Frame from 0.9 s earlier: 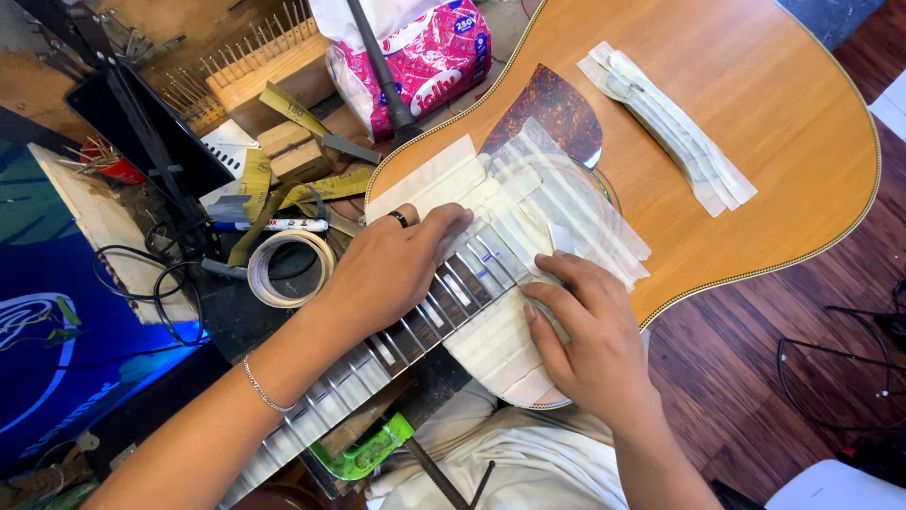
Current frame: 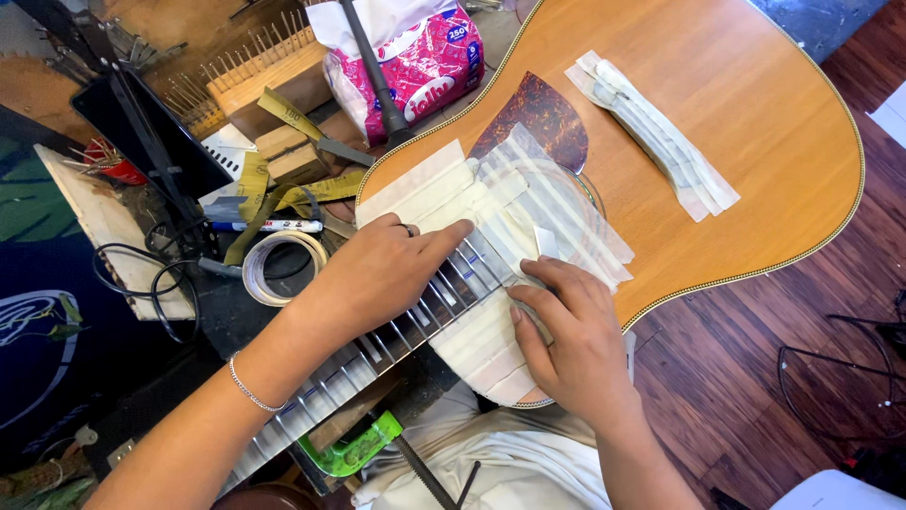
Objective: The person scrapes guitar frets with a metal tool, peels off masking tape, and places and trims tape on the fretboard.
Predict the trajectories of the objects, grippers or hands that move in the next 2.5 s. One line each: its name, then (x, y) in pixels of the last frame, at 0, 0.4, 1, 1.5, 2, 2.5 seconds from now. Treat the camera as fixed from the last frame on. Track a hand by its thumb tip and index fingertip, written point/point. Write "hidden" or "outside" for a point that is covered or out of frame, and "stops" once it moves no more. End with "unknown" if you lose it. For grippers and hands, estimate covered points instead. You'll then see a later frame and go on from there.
left hand: (419, 258)/(465, 225) (416, 264)/(455, 236) (381, 292)/(332, 281) (334, 296)/(355, 288) (338, 331)/(354, 322) (360, 344)/(370, 329)

